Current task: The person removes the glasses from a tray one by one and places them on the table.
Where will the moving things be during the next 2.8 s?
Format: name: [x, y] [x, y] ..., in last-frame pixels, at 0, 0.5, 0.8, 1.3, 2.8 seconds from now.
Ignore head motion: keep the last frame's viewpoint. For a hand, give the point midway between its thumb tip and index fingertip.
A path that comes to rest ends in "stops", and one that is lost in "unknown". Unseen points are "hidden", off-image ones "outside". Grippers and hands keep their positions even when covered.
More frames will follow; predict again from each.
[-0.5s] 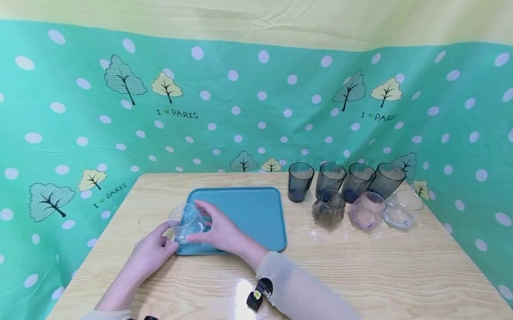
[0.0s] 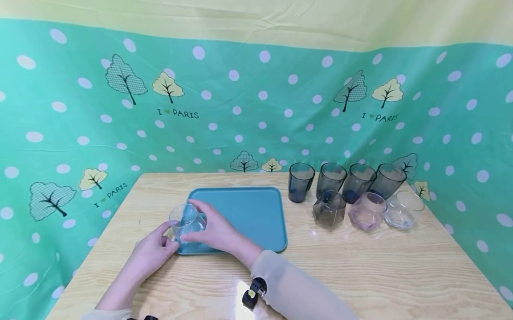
clear faceted glass: [188, 223] [188, 223] [198, 217] [230, 203] [296, 206]
right hand: [179, 218] [180, 219] [190, 213] [223, 198] [292, 204]

